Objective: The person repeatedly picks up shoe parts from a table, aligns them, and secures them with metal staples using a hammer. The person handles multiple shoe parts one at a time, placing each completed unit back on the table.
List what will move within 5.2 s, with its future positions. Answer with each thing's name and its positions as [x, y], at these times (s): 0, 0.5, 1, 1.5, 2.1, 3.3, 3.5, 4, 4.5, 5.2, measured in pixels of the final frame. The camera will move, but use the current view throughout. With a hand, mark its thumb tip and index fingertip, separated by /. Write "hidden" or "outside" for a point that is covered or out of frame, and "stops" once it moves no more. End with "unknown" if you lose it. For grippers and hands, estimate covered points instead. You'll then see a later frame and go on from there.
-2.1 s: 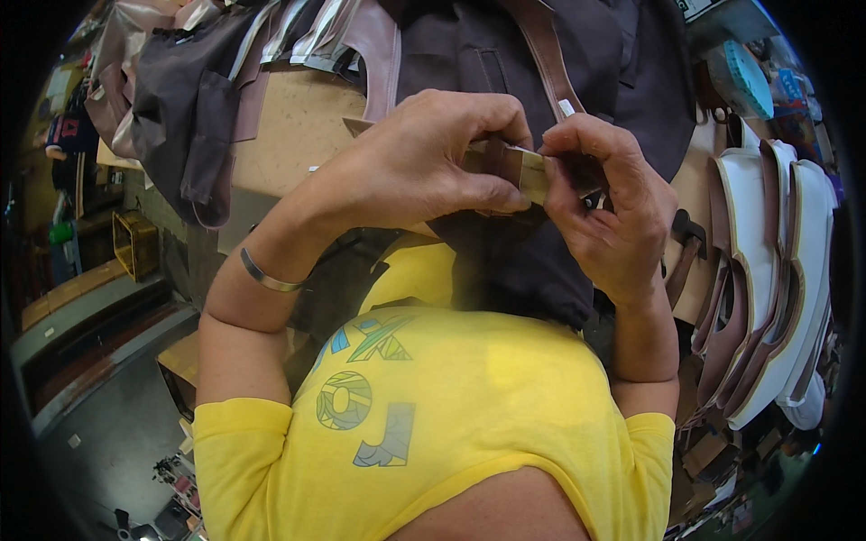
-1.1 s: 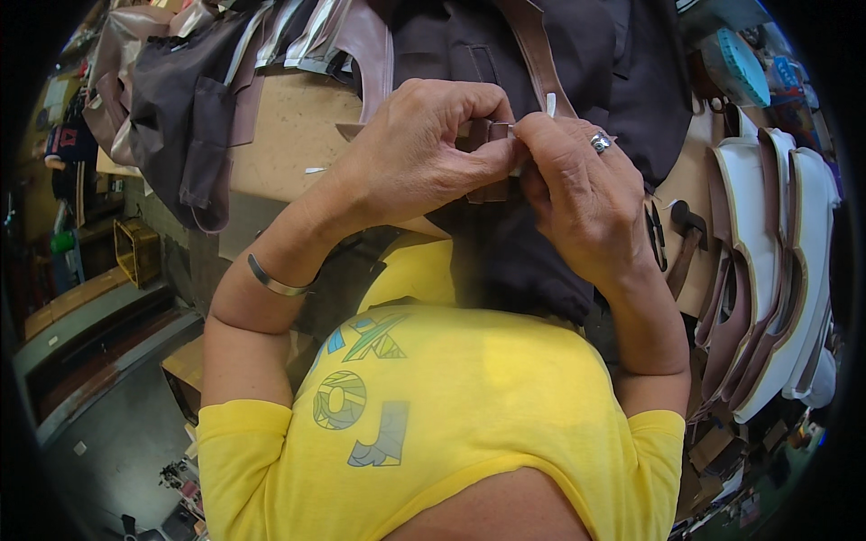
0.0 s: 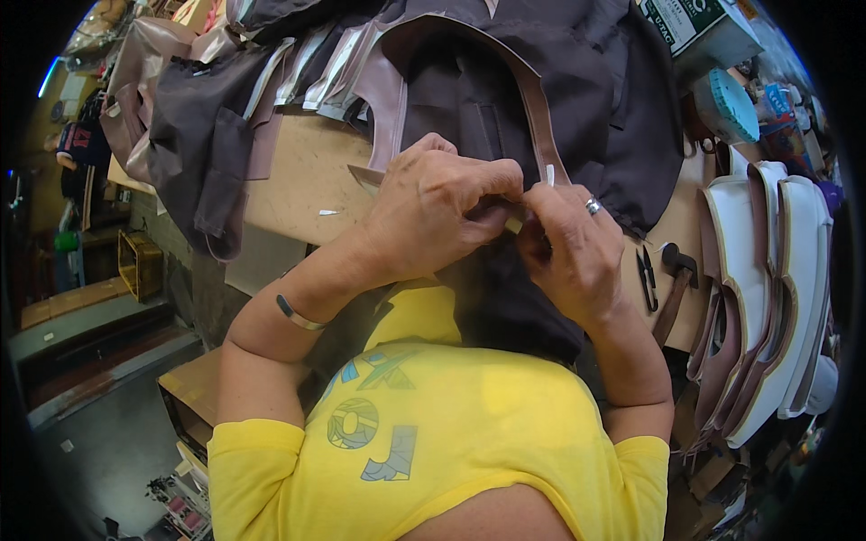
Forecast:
dark fabric lining with pink-brown leather trim: [476, 135] [485, 144] [485, 148] [479, 153] [480, 157] [482, 157] [481, 159] [484, 155] [478, 170] [477, 176]
left hand: [499, 209]/[502, 196] [487, 213]/[499, 206] [489, 225]/[497, 204] [471, 234]/[485, 227] [460, 227]/[489, 227] [468, 224]/[498, 220] [465, 230]/[495, 227] [472, 233]/[484, 199] [460, 235]/[482, 230] [461, 249]/[475, 241]
right hand: [533, 214]/[530, 194] [543, 223]/[535, 196] [527, 228]/[528, 211] [542, 209]/[532, 203] [512, 237]/[514, 218] [531, 222]/[529, 204] [530, 225]/[527, 209] [518, 222]/[518, 217] [508, 231]/[508, 226] [505, 243]/[500, 233]

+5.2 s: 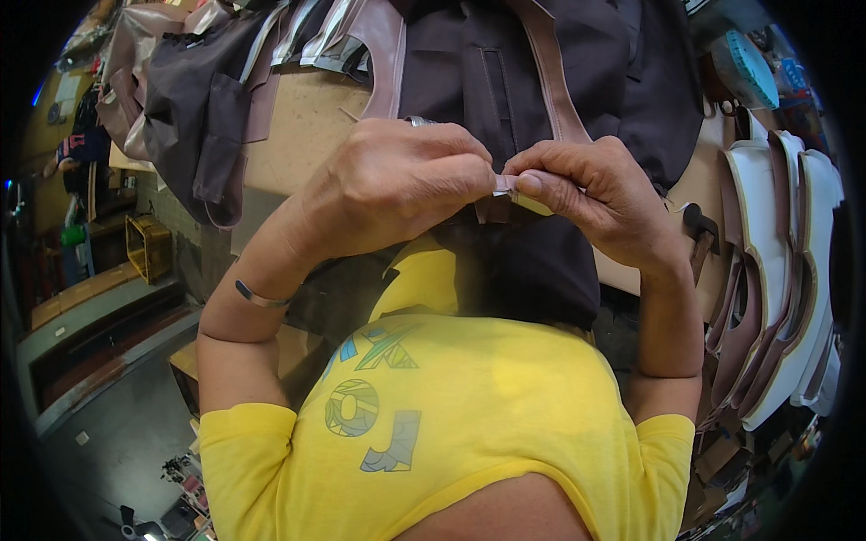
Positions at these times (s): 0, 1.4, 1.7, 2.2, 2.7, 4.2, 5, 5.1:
dark fabric lining with pink-brown leather trim: [487, 108] [488, 110] [487, 108] [489, 101] [489, 132] [584, 111] [576, 110] [574, 110]
hammer with wooden handle: [701, 248] [701, 248] [701, 248] [701, 248] [701, 248] [694, 266] [659, 260] [668, 258]
left hand: [471, 190]/[487, 178] [484, 199]/[482, 192] [497, 198]/[484, 194] [488, 186]/[477, 175] [398, 88]/[386, 77] [598, 222]/[620, 188] [590, 233]/[627, 179] [589, 231]/[627, 178]
right hand: [521, 183]/[515, 174] [537, 196]/[527, 183] [530, 184]/[524, 174] [530, 180]/[524, 182] [510, 260]/[519, 251] [690, 262]/[705, 255] [653, 273]/[663, 246] [657, 277]/[668, 250]

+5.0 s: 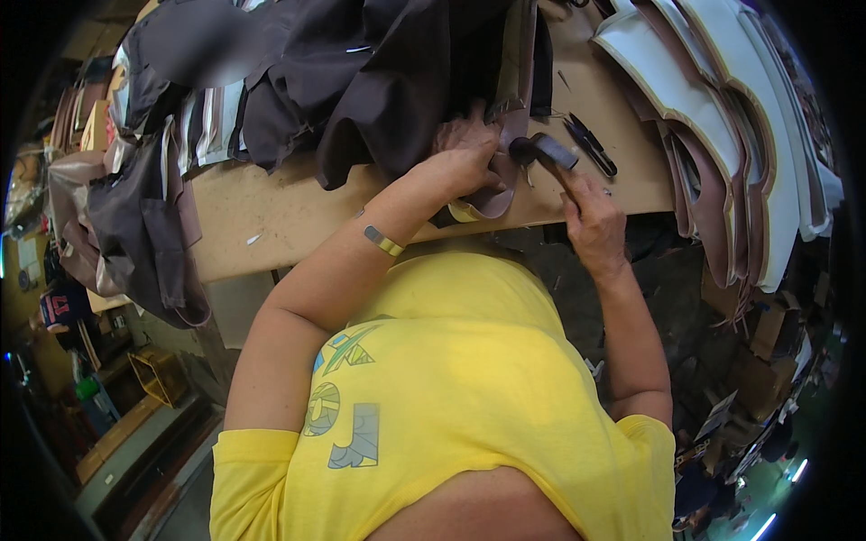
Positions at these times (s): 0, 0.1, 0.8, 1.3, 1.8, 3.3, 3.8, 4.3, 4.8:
dark fabric lining with pink-brown leather trim: [426, 88] [425, 88] [424, 82] [425, 80] [411, 79] [341, 169] [311, 229] [380, 120] [144, 54]
hammer with wooden handle: [566, 176] [576, 168] [566, 195] [626, 158] [604, 148] stops
left hand: [497, 187]/[507, 121] [495, 186]/[506, 119] [483, 160]/[504, 116] [482, 138]/[499, 111] [350, 96]/[358, 54] [147, 110]/[133, 80] [127, 330]/[117, 262] [157, 185]/[178, 155] unknown
right hand: [575, 192]/[565, 160] [582, 193]/[573, 162] [573, 219]/[564, 191] [614, 156]/[621, 132] [506, 161]/[489, 142] [534, 222]/[516, 212] [679, 102]/[672, 54] outside [414, 33]/[396, 28]

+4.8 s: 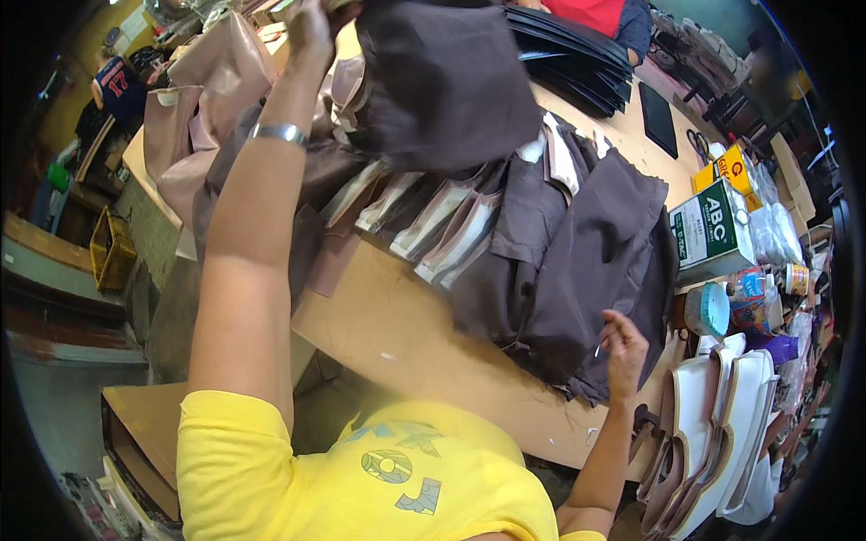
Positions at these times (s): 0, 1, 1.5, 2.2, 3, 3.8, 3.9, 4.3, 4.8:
dark fabric lining with pink-brown leather trim: [440, 81] [475, 111] [460, 124] stops
left hand: outside [419, 71]/[422, 49] [476, 255]/[489, 243] outside [590, 349]/[586, 363] [534, 308]/[550, 339] [541, 309]/[557, 336] [527, 302]/[537, 339] [538, 316]/[538, 330]
right hand: [612, 325]/[606, 313] [501, 385]/[492, 380] [449, 359]/[440, 351] [437, 413]/[443, 421] [586, 364]/[527, 346] [547, 383]/[546, 317] [565, 377]/[555, 313] [530, 386]/[529, 317] [509, 387]/[533, 322]

